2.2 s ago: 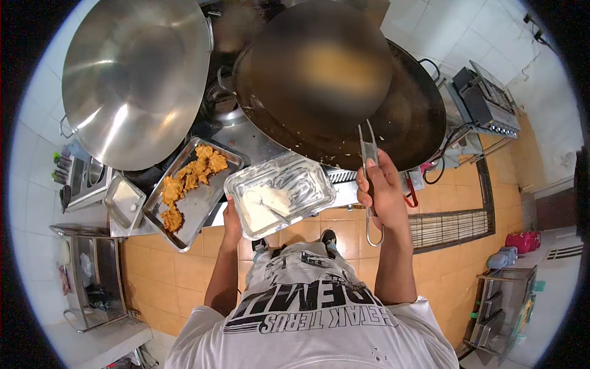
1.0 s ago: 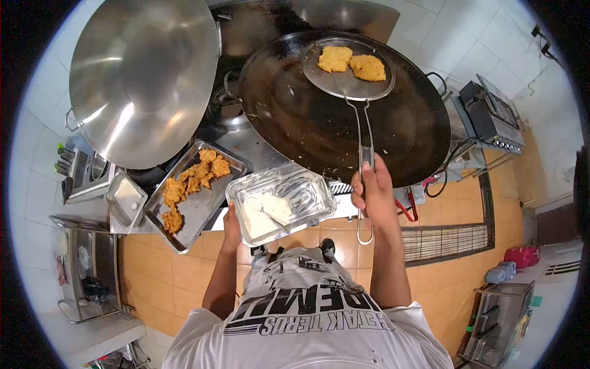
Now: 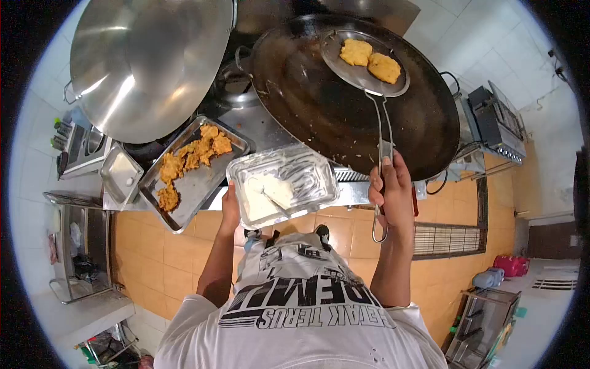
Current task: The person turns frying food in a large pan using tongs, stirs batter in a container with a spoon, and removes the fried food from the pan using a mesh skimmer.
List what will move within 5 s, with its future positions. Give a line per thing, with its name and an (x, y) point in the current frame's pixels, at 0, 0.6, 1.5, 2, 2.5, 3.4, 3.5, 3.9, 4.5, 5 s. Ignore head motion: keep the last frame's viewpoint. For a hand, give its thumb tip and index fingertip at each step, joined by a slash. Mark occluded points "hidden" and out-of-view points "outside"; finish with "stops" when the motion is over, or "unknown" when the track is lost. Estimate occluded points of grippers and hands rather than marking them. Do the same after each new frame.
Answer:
metal mesh skimmer: (371, 84) (372, 74) (375, 63) (368, 69) (370, 77) (383, 68) (382, 71) (394, 57) (377, 55) (377, 50)
right hand: (385, 157)/(378, 156) (386, 142)/(379, 139) (394, 126)/(389, 125) (388, 131)/(381, 130) (385, 142)/(379, 136) (388, 133)/(381, 127) (387, 135)/(381, 129) (396, 129)/(392, 130) (386, 124)/(377, 120) (393, 125)/(385, 129)

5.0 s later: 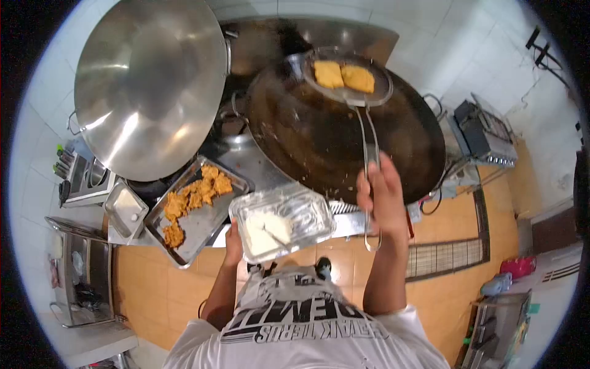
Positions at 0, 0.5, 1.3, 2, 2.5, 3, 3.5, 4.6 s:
metal mesh skimmer: (354, 96) (359, 98) (350, 108) (350, 108) (319, 117) (315, 139) (333, 130) (337, 111)
right hand: (373, 162)/(367, 166) (369, 161)/(362, 162) (362, 171)/(355, 174) (363, 170)/(356, 173) (329, 177)/(322, 183) (326, 203)/(321, 208) (343, 180)/(338, 183) (343, 164)/(337, 167)

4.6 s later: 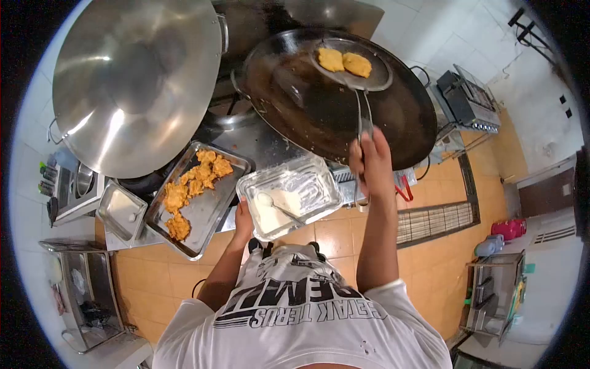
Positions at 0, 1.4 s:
metal mesh skimmer: (357, 81) (218, 186)
right hand: (364, 129)/(359, 133) (300, 249)/(286, 233)

